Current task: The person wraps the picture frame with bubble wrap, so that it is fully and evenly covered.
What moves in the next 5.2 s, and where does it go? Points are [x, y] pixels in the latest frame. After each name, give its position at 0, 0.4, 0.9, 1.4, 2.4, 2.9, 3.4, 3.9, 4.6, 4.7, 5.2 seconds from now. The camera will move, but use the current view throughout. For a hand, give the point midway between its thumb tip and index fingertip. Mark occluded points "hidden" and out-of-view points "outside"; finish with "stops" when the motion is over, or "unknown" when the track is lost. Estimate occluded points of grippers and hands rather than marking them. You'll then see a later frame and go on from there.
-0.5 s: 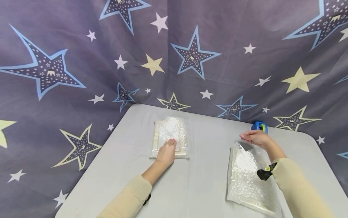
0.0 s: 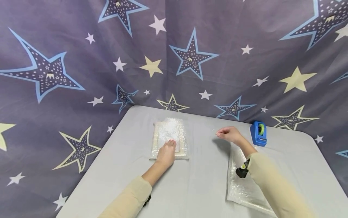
strip of clear tape: [215, 133] [197, 132] [177, 132] [171, 136] [171, 139] hidden hidden hidden hidden hidden hidden
right hand: [213, 134] [196, 132] [175, 133] [168, 135] [170, 135] [173, 133] [173, 134] [173, 137] stops

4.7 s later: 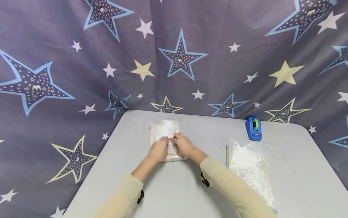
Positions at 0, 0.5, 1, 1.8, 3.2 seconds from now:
bubble-wrapped picture frame: [167, 141] [167, 142] [167, 142] [168, 141] [177, 134]
left hand: [166, 142] [162, 144] [161, 142] [167, 142] [158, 133]
right hand: [169, 141] [169, 142] [170, 142] [171, 142] [189, 135]

